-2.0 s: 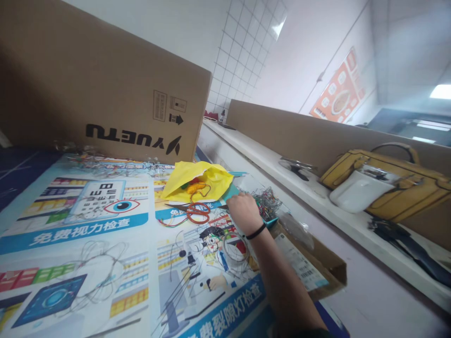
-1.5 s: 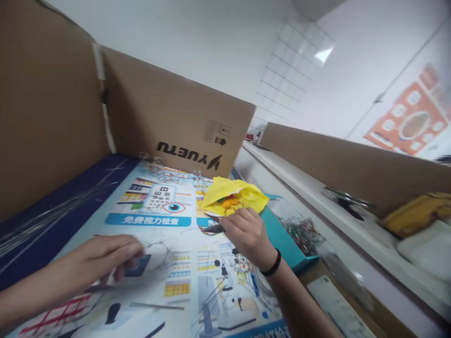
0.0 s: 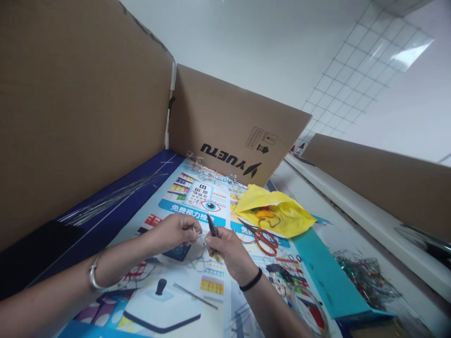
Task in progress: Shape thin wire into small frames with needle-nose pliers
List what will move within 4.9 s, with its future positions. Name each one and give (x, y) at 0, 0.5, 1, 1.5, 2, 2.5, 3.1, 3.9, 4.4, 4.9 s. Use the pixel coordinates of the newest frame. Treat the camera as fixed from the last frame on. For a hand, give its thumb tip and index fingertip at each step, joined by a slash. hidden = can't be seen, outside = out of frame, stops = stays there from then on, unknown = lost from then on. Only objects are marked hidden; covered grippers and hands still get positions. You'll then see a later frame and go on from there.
needle-nose pliers: (214, 235) (215, 232) (215, 230) (217, 233) (219, 230) (219, 229) (214, 234) (214, 235) (230, 225) (225, 232)
left hand: (200, 235)/(199, 237) (204, 236)/(197, 241) (205, 234)/(199, 238) (209, 244)/(208, 250) (206, 236)/(202, 241) (206, 231)/(202, 239) (204, 231)/(197, 235) (208, 239)/(196, 241) (201, 225)/(195, 228) (201, 231)/(195, 235)
right hand: (207, 239)/(210, 241) (207, 237)/(209, 239) (209, 234)/(209, 240) (209, 234)/(208, 238) (211, 233)/(212, 238) (211, 234)/(211, 238) (207, 238)/(208, 243) (206, 238)/(207, 243) (227, 230)/(231, 237) (227, 236)/(229, 240)

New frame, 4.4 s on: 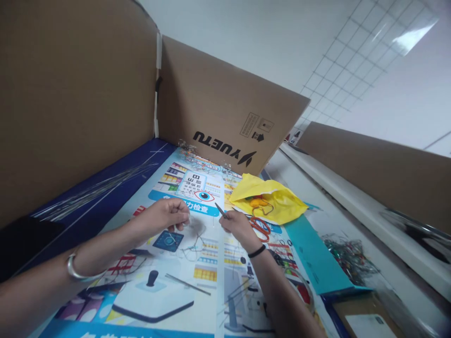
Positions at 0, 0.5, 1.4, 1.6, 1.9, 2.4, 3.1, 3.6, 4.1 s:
needle-nose pliers: (224, 215) (218, 222) (202, 231) (210, 220) (196, 232) stops
thin silver wire: (193, 227) (191, 231) (195, 241) (195, 229) (186, 214) (188, 214) (189, 216) (188, 219) (188, 215)
left hand: (192, 216)/(187, 219) (192, 223)/(187, 227) (196, 228)/(196, 234) (195, 217)/(194, 223) (186, 201)/(185, 207) (184, 204)/(186, 208) (190, 210)/(190, 213) (186, 210)/(184, 214) (187, 208)/(185, 211)
right hand: (221, 220)/(225, 227) (221, 225)/(223, 229) (197, 235)/(198, 238) (204, 226)/(204, 233) (196, 228)/(191, 245) (198, 229)/(190, 248) (199, 230)/(191, 249) (194, 236)/(198, 248) (192, 234)/(191, 250)

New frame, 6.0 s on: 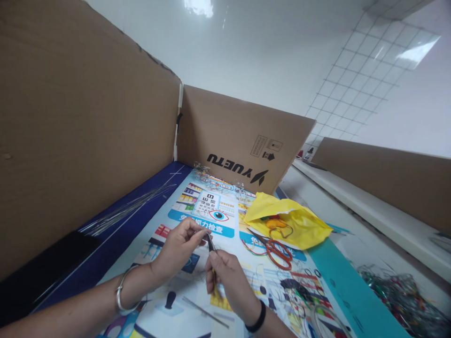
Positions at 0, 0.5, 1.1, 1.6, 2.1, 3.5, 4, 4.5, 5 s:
needle-nose pliers: (212, 253) (212, 252) (213, 254) (213, 254) (213, 254) (213, 254) (212, 257) (207, 262) (215, 253)
right hand: (212, 250)/(207, 269) (210, 251)/(208, 271) (209, 255)/(215, 273) (210, 253)/(211, 270) (208, 254)/(211, 270) (208, 254)/(207, 272) (207, 257)/(208, 276) (204, 264)/(213, 280) (211, 255)/(213, 271)

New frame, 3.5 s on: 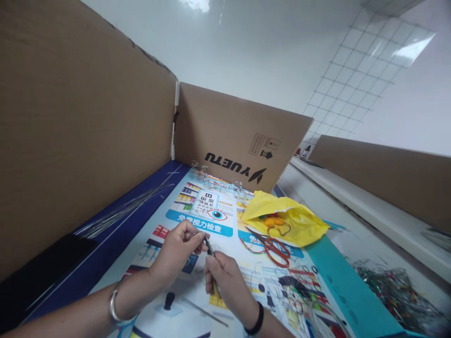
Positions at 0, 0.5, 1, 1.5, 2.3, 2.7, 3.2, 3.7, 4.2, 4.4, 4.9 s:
needle-nose pliers: (211, 254) (210, 257) (206, 263) (214, 254) (214, 254) (213, 256) (214, 257) (213, 257) (213, 259) (213, 258) (214, 254)
right hand: (207, 255)/(206, 272) (205, 257)/(206, 277) (203, 265)/(212, 280) (209, 256)/(212, 272) (209, 256)/(212, 271) (208, 258)/(208, 273) (208, 260)/(214, 274) (207, 257)/(208, 275) (207, 258)/(210, 277) (208, 260)/(215, 277) (210, 256)/(215, 273)

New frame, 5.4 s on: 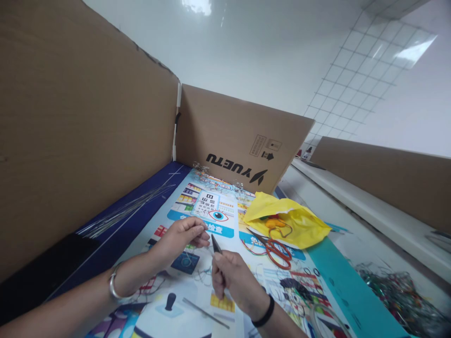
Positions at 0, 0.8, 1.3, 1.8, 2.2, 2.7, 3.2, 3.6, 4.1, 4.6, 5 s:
thin silver wire: (209, 233) (207, 234) (207, 240) (208, 240) (208, 235) (209, 234) (209, 236) (210, 237) (206, 238) (206, 239) (204, 243)
left hand: (206, 227)/(206, 230) (207, 229)/(208, 237) (209, 237)/(207, 238) (210, 233)/(206, 235) (206, 231)/(204, 236) (208, 234)/(207, 236) (208, 234)/(209, 237) (209, 235)/(211, 240) (205, 239)/(207, 247) (201, 241)/(203, 247) (198, 242)/(204, 247)
right hand: (216, 252)/(215, 271) (209, 257)/(207, 277) (210, 258)/(211, 278) (215, 259)/(222, 271) (211, 257)/(216, 273) (212, 254)/(213, 270) (211, 255)/(213, 272) (212, 253)/(213, 270) (211, 255)/(213, 273) (209, 256)/(212, 275) (211, 262)/(215, 279)

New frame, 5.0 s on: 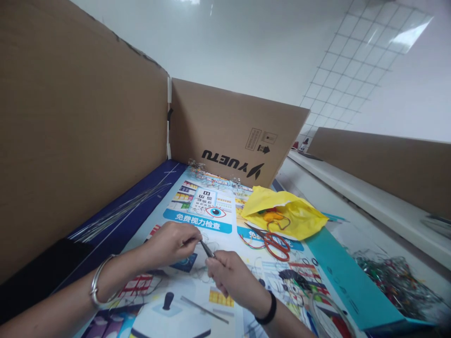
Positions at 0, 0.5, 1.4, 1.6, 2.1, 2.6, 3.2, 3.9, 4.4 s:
needle-nose pliers: (211, 254) (216, 254) (213, 258) (214, 260) (214, 259) (212, 260) (219, 248) (218, 250) (222, 244)
thin silver wire: (200, 240) (203, 244) (201, 248) (201, 251) (200, 251) (196, 256) (209, 251) (207, 255) (210, 252)
left hand: (193, 240)/(200, 245) (194, 243)/(198, 250) (194, 245)/(198, 253) (196, 247)/(198, 256) (196, 244)/(195, 255) (188, 250)/(188, 257) (210, 241)/(208, 249) (210, 247)/(203, 247) (208, 246)/(204, 244)
right hand: (208, 260)/(212, 276) (215, 263)/(221, 276) (214, 265)/(218, 280) (215, 268)/(224, 281) (215, 264)/(223, 276) (210, 265)/(216, 268) (214, 250)/(217, 259) (213, 253)/(219, 262) (219, 246)/(223, 254)

